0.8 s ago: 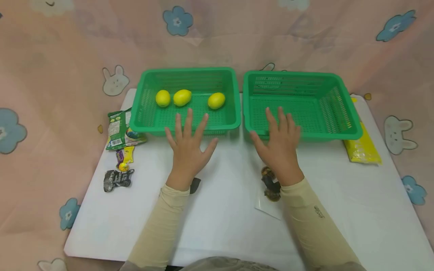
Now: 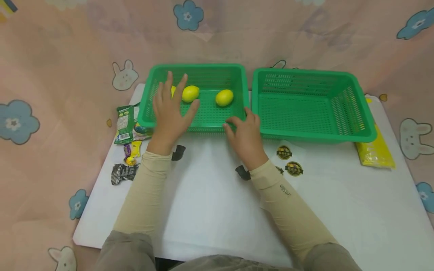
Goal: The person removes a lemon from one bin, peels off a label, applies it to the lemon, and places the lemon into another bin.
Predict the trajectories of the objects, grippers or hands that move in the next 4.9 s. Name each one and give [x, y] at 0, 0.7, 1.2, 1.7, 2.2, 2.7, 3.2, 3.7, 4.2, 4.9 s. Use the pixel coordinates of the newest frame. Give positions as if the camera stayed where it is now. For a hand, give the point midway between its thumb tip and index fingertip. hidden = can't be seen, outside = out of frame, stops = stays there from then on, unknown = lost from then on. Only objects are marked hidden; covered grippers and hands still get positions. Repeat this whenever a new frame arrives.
yellow lemon: [191, 93] [191, 93] [197, 88] [211, 145] [215, 154] stops
white label backing sheet: [286, 166] [286, 166] [286, 166] [286, 166] [286, 166] [286, 166] [283, 180] stops
left hand: [193, 87] [197, 91] [202, 87] [216, 144] [231, 153] [276, 170] [277, 166] [278, 168] [277, 175] [277, 173]
right hand: [226, 123] [228, 124] [227, 124] [228, 123] [244, 118] [289, 166] [285, 168] [281, 173] stops

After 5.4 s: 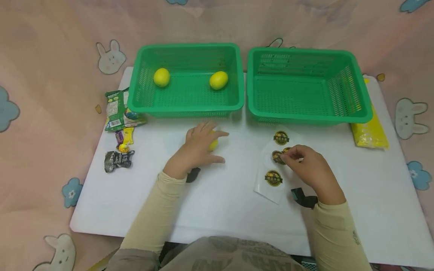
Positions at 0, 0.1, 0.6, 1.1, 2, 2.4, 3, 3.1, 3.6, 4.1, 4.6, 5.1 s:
yellow lemon: [210, 141] [210, 140] [206, 134] [229, 139] [234, 141] [232, 141] [229, 115] [244, 101] [277, 88] [287, 105] stops
round black and gold label: [278, 157] [274, 156] [247, 148] [235, 142] [234, 142] [234, 142] [231, 112] [248, 99] [282, 88] [280, 96] [278, 106] [278, 106]
left hand: [227, 147] [221, 154] [213, 128] [229, 128] [231, 130] [229, 129] [236, 108] [251, 95] [289, 79] [279, 96] [214, 129] [212, 58]
right hand: [284, 157] [280, 156] [257, 150] [244, 142] [229, 141] [231, 135] [302, 116] [302, 117] [303, 116] [306, 115] [229, 105] [223, 108]

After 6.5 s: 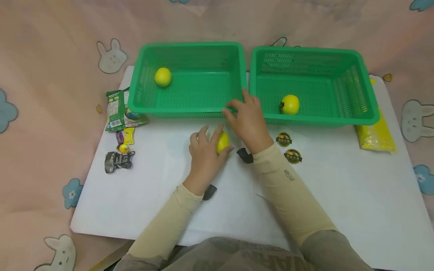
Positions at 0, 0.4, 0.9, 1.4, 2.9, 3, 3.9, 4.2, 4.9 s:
yellow lemon: [222, 142] [221, 142] [221, 142] [221, 142] [232, 148] [232, 149] [232, 148] [229, 144] [226, 133]
round black and gold label: hidden [276, 181] [271, 175] [276, 172] [235, 151] [231, 150] [232, 147] [229, 139] [228, 129]
white label backing sheet: [284, 152] [278, 166] [285, 158] [282, 156] [279, 153] stops
left hand: [231, 138] [269, 169] [273, 165] [272, 159] [234, 138] [232, 137] [223, 132] [223, 130] [225, 121]
right hand: [228, 107] [285, 136] [283, 171] [283, 172] [243, 146] [244, 143] [232, 141] [237, 135] [290, 111]

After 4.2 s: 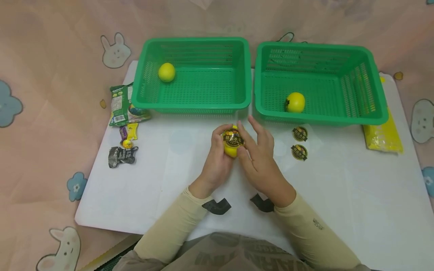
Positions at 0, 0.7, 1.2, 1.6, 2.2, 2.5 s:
yellow lemon: [233, 142] [229, 131] [279, 83] [290, 84] [273, 79] [273, 79]
round black and gold label: [233, 138] [232, 127] [287, 78] [298, 84] hidden hidden
left hand: [226, 128] [229, 119] [289, 69] [290, 66] [228, 120] [203, 116]
right hand: [241, 134] [296, 109] [304, 114] [304, 115] [284, 91] [225, 105]

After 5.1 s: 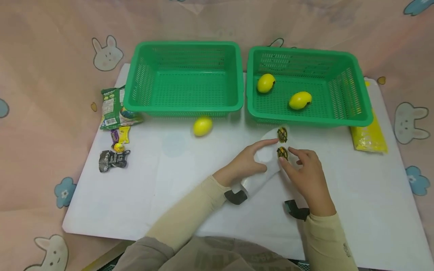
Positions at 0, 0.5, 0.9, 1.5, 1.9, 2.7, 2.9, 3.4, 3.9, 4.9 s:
yellow lemon: [203, 126] [203, 126] [203, 126] [197, 136] [227, 146] [231, 143] [232, 142] [233, 142] [234, 140] [233, 137]
round black and gold label: [283, 154] [277, 152] [281, 151] [261, 150] [234, 154] [236, 146] [234, 144] [231, 142] [235, 140] [235, 137]
left hand: [273, 155] [265, 156] [266, 152] [207, 135] [226, 138] [228, 135] [227, 136] [229, 135] [230, 136] [230, 132]
right hand: [286, 154] [279, 154] [289, 153] [270, 144] [242, 154] [233, 140] [230, 140] [231, 138] [238, 135] [261, 122]

